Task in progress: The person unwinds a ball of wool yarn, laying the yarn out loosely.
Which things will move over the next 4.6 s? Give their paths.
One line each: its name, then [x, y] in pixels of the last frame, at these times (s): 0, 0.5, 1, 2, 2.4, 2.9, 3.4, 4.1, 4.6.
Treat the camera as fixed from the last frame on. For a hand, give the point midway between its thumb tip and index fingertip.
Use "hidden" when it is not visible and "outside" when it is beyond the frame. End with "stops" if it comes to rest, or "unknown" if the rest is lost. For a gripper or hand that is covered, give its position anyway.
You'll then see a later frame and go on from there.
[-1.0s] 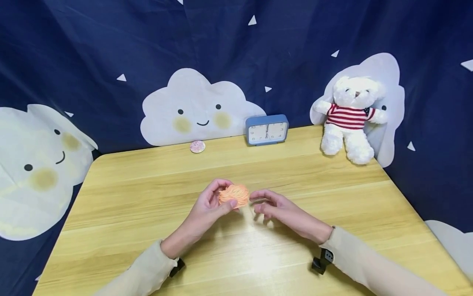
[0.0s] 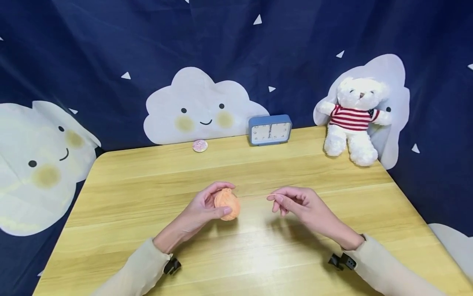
ball of orange wool yarn: [227, 204] [216, 203] [208, 193] [193, 186] [197, 184] [208, 183] stops
left hand: [231, 200] [226, 201] [209, 184] [195, 177] [196, 174] [203, 180] [206, 178] stops
right hand: [272, 200] [297, 181] [319, 181] [320, 188] [322, 184] [323, 185] [321, 173] [253, 186] [236, 193]

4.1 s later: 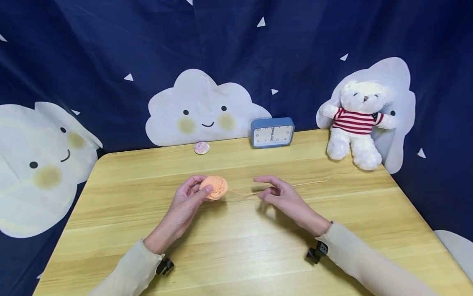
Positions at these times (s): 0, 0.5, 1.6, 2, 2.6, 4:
ball of orange wool yarn: [214, 187] [213, 186] [199, 194] [198, 192] [195, 191] [203, 184]
left hand: [208, 185] [210, 182] [204, 181] [202, 185] [199, 182] [205, 180]
right hand: [255, 190] [238, 196] [280, 187] [296, 178] [321, 172] [323, 174]

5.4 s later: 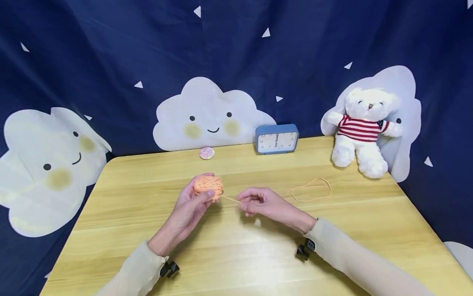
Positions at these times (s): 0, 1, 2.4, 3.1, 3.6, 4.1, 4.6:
ball of orange wool yarn: [209, 187] [201, 190] [194, 187] [198, 185] [203, 184] [204, 184] [199, 188]
left hand: [211, 184] [204, 185] [196, 182] [202, 181] [206, 180] [208, 179] [203, 182]
right hand: [239, 204] [302, 180] [331, 183] [314, 172] [251, 192] [225, 207] [250, 204]

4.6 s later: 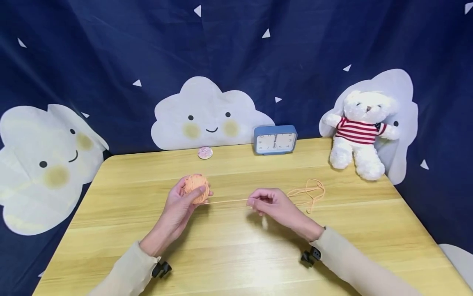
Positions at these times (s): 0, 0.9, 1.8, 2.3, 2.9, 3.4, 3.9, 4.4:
left hand: [201, 182] [192, 180] [187, 180] [188, 180] [190, 175] [193, 175] stops
right hand: [248, 204] [287, 189] [331, 184] [327, 184] [325, 180] [298, 178] [244, 193] [232, 202]

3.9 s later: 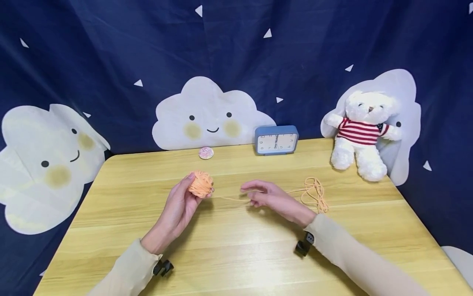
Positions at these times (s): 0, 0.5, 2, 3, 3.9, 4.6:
ball of orange wool yarn: [200, 184] [197, 184] [190, 186] [186, 185] [203, 186] [207, 187]
left hand: [195, 174] [195, 174] [190, 181] [188, 180] [202, 181] [207, 183]
right hand: [244, 193] [233, 203] [313, 178] [327, 184] [282, 183] [240, 202]

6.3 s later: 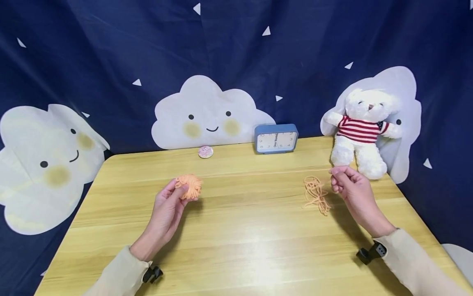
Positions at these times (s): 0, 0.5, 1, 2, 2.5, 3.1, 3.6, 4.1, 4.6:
ball of orange wool yarn: [188, 187] [181, 185] [178, 183] [191, 183] [195, 182] [192, 183] [192, 190] [187, 188] [185, 189]
left hand: [187, 181] [175, 182] [173, 177] [189, 182] [194, 179] [191, 183] [189, 183] [185, 183] [182, 179]
right hand: [332, 172] [335, 175] [331, 184] [278, 183] [237, 195] [257, 183] [280, 168] [298, 165] [316, 165]

